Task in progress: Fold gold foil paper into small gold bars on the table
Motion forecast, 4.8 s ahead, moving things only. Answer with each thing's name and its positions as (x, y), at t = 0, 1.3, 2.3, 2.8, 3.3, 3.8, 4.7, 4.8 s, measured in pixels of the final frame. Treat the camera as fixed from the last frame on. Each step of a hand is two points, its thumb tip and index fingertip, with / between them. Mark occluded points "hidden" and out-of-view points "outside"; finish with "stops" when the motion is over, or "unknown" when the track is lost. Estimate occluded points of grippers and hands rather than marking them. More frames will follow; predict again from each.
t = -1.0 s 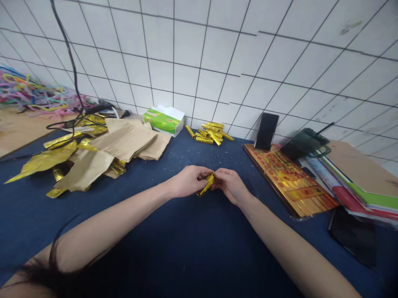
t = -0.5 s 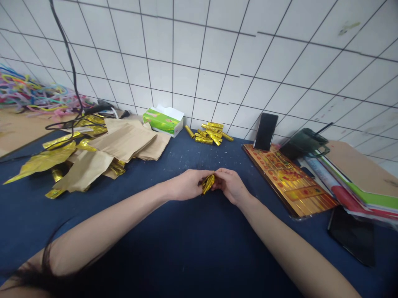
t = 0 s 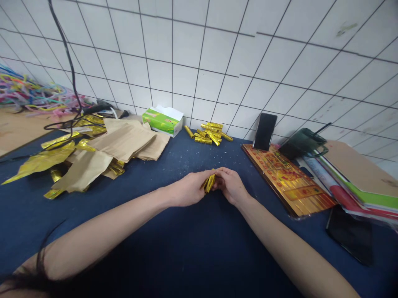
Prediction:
small folded gold foil bar: (210, 183) (210, 181) (206, 167) (204, 171) (204, 175) (206, 176) (212, 181) (212, 183)
left hand: (203, 189)/(222, 179) (203, 187)/(215, 190) (203, 163)/(203, 165) (200, 167)/(199, 167) (202, 174)/(201, 176) (199, 172)/(203, 172) (207, 175)/(205, 177) (207, 176)/(205, 178)
right hand: (214, 172)/(215, 174) (213, 173)/(212, 171) (211, 175)/(209, 166) (210, 177)/(204, 170) (210, 179)/(202, 172) (208, 180)/(203, 171) (209, 174)/(204, 175) (209, 175)/(203, 175)

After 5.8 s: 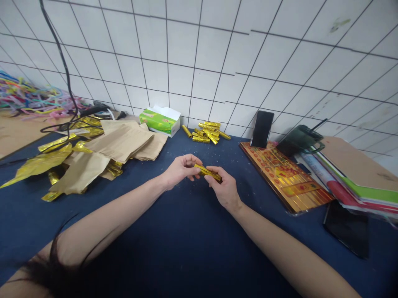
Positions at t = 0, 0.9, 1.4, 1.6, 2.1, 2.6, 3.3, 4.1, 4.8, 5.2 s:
right hand: (206, 176)/(206, 169) (209, 172)/(206, 174) (212, 169)/(206, 172) (211, 170)/(206, 171) (208, 172)/(207, 170) (210, 171)/(210, 167) (209, 171)/(205, 171) (210, 171)/(207, 168) (212, 169)/(208, 169) (210, 170)/(211, 161)

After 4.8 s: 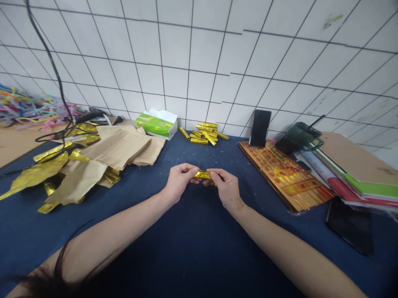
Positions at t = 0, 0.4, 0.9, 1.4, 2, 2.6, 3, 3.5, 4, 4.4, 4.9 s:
left hand: (201, 168)/(199, 171) (200, 169)/(199, 167) (202, 173)/(200, 167) (202, 173)/(202, 170) (200, 169)/(199, 171) (202, 172)/(197, 175) (200, 170)/(195, 173) (193, 167)/(195, 165) (194, 172)/(194, 169) (188, 170)/(193, 166) (187, 172)/(191, 169)
right hand: (211, 172)/(207, 171) (209, 173)/(210, 164) (209, 175)/(209, 167) (208, 175)/(207, 171) (212, 172)/(207, 170) (208, 179)/(202, 175) (209, 174)/(204, 170) (212, 169)/(208, 171) (208, 172)/(206, 170) (216, 168)/(212, 165) (208, 175)/(206, 174)

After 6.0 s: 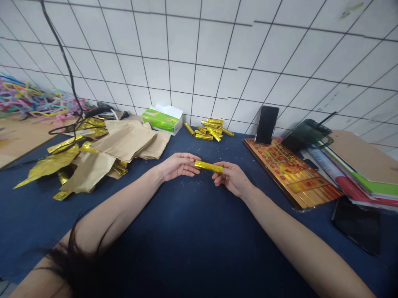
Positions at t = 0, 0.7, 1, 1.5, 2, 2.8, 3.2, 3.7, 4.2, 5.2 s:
left hand: (196, 162)/(200, 160) (202, 169)/(203, 164) (204, 170)/(205, 164) (205, 168)/(207, 166) (205, 170)/(207, 167) (202, 164)/(203, 162) (205, 168)/(206, 166) (201, 163)/(202, 162) (201, 162)/(202, 158) unknown
right hand: (216, 170)/(213, 166) (211, 170)/(210, 164) (211, 169)/(210, 166) (211, 170)/(207, 166) (211, 170)/(208, 166) (215, 166)/(215, 159) (212, 168)/(211, 167) (222, 161)/(219, 162) (217, 165)/(216, 162) (219, 163)/(220, 159)

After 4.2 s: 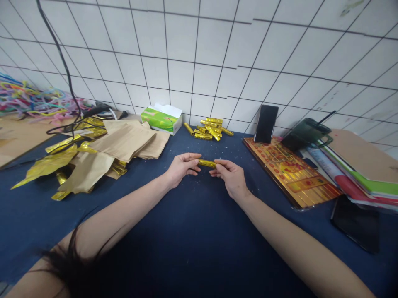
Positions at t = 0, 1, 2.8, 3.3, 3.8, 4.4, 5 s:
small folded gold foil bar: (208, 164) (210, 159) (192, 127) stops
gold foil sheet with tan paper back: (123, 140) (123, 140) (123, 140) (124, 141) (165, 133) (204, 177) (202, 178)
right hand: (216, 164)/(215, 162) (218, 163)/(219, 159) (198, 160)/(196, 160) (137, 157)/(131, 156) (185, 125)/(183, 123) (200, 190)/(194, 189) (227, 192)/(218, 190)

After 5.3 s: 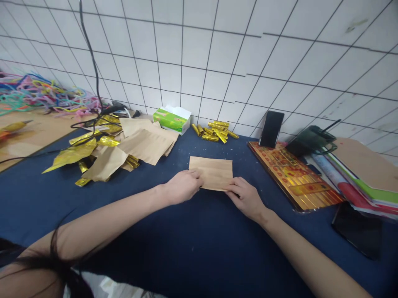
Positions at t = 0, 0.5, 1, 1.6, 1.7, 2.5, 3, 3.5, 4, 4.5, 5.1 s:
left hand: (199, 187)/(198, 189) (198, 184)/(200, 184) (195, 181)/(199, 180) (209, 199)/(215, 188) (213, 209)/(216, 190) (217, 222)/(215, 191) (214, 217)/(213, 187) (213, 216)/(212, 182) (197, 174)/(197, 168) (194, 172)/(194, 172) (223, 227)/(219, 185)
right hand: (228, 190)/(222, 193) (225, 184)/(224, 188) (224, 185)/(225, 191) (224, 186)/(222, 189) (223, 186)/(222, 190) (225, 183)/(223, 182) (202, 215)/(207, 184) (204, 210)/(208, 181) stops

